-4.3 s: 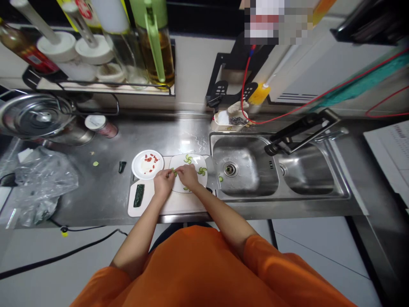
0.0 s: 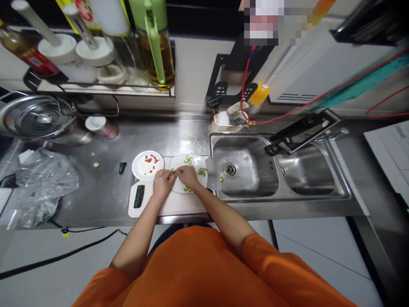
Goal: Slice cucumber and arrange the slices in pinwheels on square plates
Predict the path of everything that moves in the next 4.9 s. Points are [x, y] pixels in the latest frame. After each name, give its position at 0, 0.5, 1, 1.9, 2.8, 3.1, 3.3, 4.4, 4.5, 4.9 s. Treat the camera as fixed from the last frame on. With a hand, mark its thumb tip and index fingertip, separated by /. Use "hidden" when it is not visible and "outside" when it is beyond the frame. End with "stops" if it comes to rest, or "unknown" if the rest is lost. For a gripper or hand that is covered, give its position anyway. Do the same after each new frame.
left hand: [173, 174]/[174, 172] [173, 174]/[174, 172] [149, 175]/[149, 173] [178, 160]/[180, 160] [188, 160]/[190, 160] [188, 160]/[191, 160] [187, 160]/[190, 160] [188, 160]/[190, 159] [188, 160]/[190, 159] [163, 167]/[162, 165]
right hand: [177, 170]/[175, 173] [177, 170]/[175, 173] [184, 175]/[181, 177] [198, 162]/[194, 165] [192, 159]/[191, 161] stops

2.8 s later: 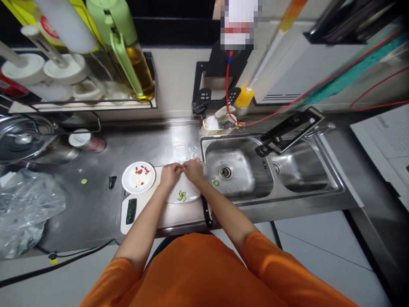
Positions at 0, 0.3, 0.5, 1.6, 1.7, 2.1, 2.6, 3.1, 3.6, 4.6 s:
left hand: [179, 168]/[182, 168] [179, 168]/[182, 167] [179, 168]/[182, 167] [179, 168]/[182, 166] [179, 168]/[181, 166] [153, 178]/[153, 175] [140, 184]/[139, 183] [144, 184]/[143, 182] [158, 181]/[158, 181] [191, 189]/[193, 186]

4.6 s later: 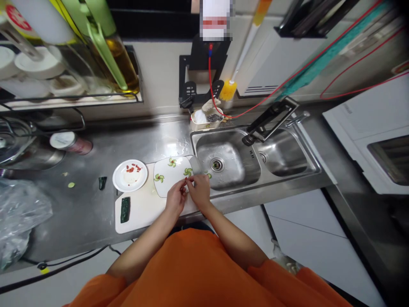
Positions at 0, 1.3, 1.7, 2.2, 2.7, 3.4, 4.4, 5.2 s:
left hand: [185, 181]/[186, 179] [187, 172]/[189, 170] [186, 172]/[188, 171] [186, 172]/[187, 169] [157, 173]/[157, 170] [129, 168]/[127, 169] [174, 190]/[176, 189] [174, 190]/[176, 189]
right hand: [188, 179]/[187, 180] [190, 172]/[189, 172] [190, 172]/[190, 173] [191, 172]/[191, 173] [192, 177]/[191, 177] [185, 183]/[184, 183] [180, 188]/[180, 188] [179, 188]/[179, 189]

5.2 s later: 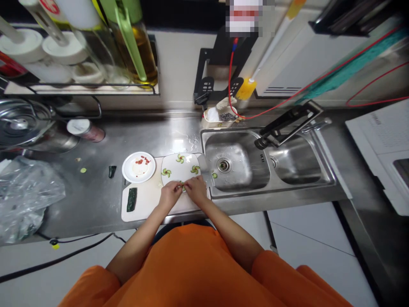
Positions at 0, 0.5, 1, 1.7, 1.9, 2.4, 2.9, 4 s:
left hand: [180, 186]/[182, 185] [180, 186]/[183, 186] [180, 186]/[182, 185] [180, 186]/[182, 186] [180, 186]/[182, 186] [179, 187]/[179, 185] [169, 190]/[170, 187] [177, 184]/[179, 181]

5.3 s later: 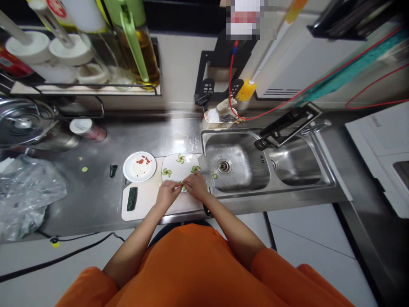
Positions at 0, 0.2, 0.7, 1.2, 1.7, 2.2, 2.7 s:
left hand: [181, 186]/[181, 186] [181, 186]/[181, 186] [163, 184]/[161, 179] [167, 184]/[165, 181] [168, 185]/[166, 181] [168, 184]/[166, 180] [165, 185]/[163, 178]
right hand: [185, 183]/[183, 184] [185, 184]/[183, 184] [203, 178]/[200, 175] [204, 179]/[200, 176] [204, 179]/[199, 175] [203, 178]/[198, 174] [195, 178]/[197, 171]

